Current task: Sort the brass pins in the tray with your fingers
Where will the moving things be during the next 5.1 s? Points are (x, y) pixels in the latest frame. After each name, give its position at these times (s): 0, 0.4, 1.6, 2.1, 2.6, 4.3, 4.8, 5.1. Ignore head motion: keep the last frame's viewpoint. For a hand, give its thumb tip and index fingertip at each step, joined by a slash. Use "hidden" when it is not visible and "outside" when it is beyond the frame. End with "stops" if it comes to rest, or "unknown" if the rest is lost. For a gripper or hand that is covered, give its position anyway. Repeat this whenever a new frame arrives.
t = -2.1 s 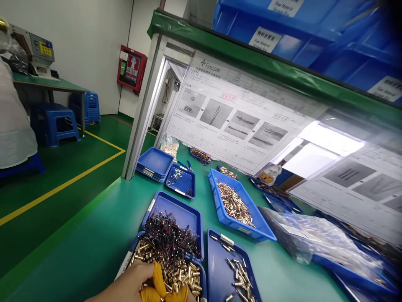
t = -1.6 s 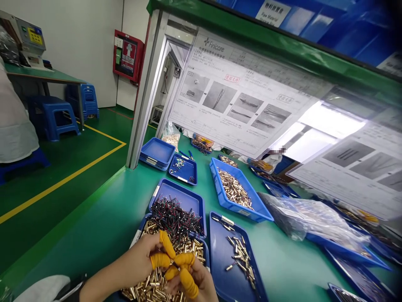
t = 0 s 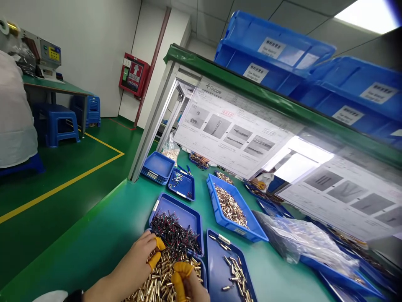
brass pin with wire lead: hidden (184, 271) (180, 271) (174, 270) (170, 270) hidden (227, 287) (227, 287)
left hand: (154, 256)/(164, 257) (168, 270)/(171, 273) (149, 283)/(167, 284) (171, 262)/(173, 263) (162, 267)/(171, 271) (146, 271)/(161, 273) (140, 267)/(163, 270) (144, 253)/(163, 252)

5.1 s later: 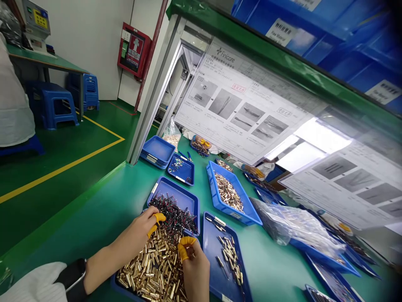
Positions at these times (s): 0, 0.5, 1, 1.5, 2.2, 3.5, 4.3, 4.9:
left hand: (141, 230)/(159, 230) (170, 257)/(178, 248) (162, 244)/(172, 242) (164, 250)/(172, 250) (174, 253)/(168, 242) (150, 251)/(166, 250) (168, 247)/(173, 249) (157, 252)/(171, 258)
right hand: (182, 244)/(180, 244) (175, 251)/(178, 238) (170, 253)/(169, 251) (168, 254)/(167, 254) (178, 260)/(170, 253) (177, 251)/(175, 255) (172, 256)/(166, 260) (169, 251)/(171, 247)

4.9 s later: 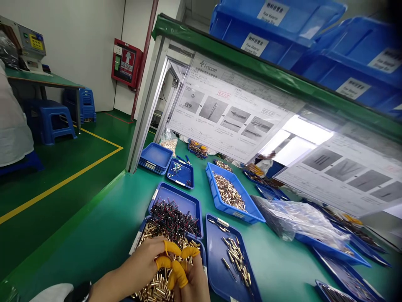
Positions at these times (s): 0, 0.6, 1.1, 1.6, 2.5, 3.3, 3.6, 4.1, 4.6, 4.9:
brass pin with wire lead: (175, 257) (172, 262) (174, 268) hidden hidden hidden hidden hidden hidden hidden
left hand: (161, 258)/(176, 264) (157, 258)/(169, 260) (170, 270)/(172, 275) (138, 229)/(147, 229) (167, 256)/(170, 260) (166, 258)/(170, 261) (169, 258)/(174, 257) (151, 265)/(164, 277) (162, 244)/(173, 249) (162, 246)/(172, 251)
right hand: (173, 257)/(175, 253) (173, 261)/(175, 274) (172, 266)/(178, 255) (223, 258)/(228, 255) (173, 262)/(171, 263) (182, 260)/(176, 259) (174, 262)/(174, 263) (175, 260)/(176, 264) (175, 262)/(171, 256) (173, 265)/(172, 278)

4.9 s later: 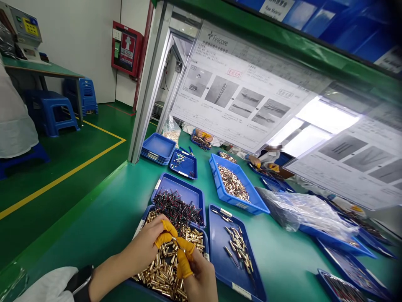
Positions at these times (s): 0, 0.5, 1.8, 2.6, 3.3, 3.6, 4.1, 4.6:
brass pin with wire lead: (174, 240) (177, 251) (231, 245) (222, 258) stops
brass pin with wire lead: hidden hidden hidden (179, 246) (180, 247) (190, 243) (181, 243) (177, 240)
left hand: (164, 234)/(174, 239) (165, 247)/(175, 254) (147, 236)/(162, 240) (175, 246)/(176, 244) (176, 248)/(176, 247) (161, 257)/(169, 259) (163, 249)/(174, 249) (169, 239)/(177, 240)
right hand: (176, 252)/(175, 264) (179, 249)/(178, 248) (236, 250)/(239, 243) (179, 252)/(180, 247) (181, 251)/(177, 248) (191, 245)/(190, 243) (184, 248)/(180, 248) (181, 251)/(176, 247)

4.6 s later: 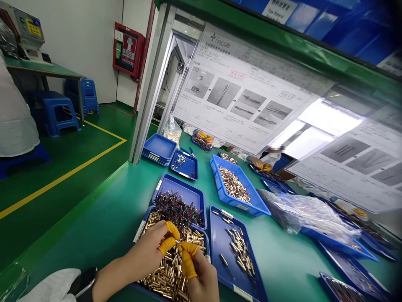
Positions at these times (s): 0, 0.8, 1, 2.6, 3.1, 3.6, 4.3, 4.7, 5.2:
brass pin with wire lead: (178, 242) (181, 248) (181, 242) (177, 257) hidden hidden hidden hidden hidden
short brass cap: hidden hidden hidden hidden (254, 256) (254, 256) (297, 290) (219, 238) hidden
brass pin with wire lead: hidden hidden hidden hidden hidden hidden hidden (174, 238) (177, 249)
left hand: (171, 240)/(179, 242) (171, 250)/(177, 256) (171, 240)/(178, 240) (185, 273)/(183, 278) (140, 225)/(151, 225) (145, 224)/(158, 224) unknown

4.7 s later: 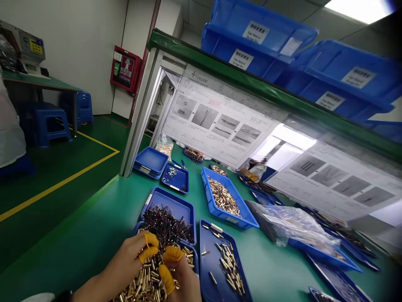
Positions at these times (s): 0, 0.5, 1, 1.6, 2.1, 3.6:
brass pin with wire lead: (161, 254) (163, 267) (162, 265) (169, 261) (169, 263) (167, 265)
left hand: (149, 249)/(157, 251) (159, 265)/(161, 270) (160, 262)/(160, 265) (132, 267)/(149, 268) (132, 271)/(150, 272) (155, 265)/(161, 268)
right hand: (166, 262)/(166, 253) (160, 267)/(157, 274) (162, 268)/(159, 273) (169, 264)/(166, 264) (170, 265)/(166, 270) (169, 269)/(168, 268)

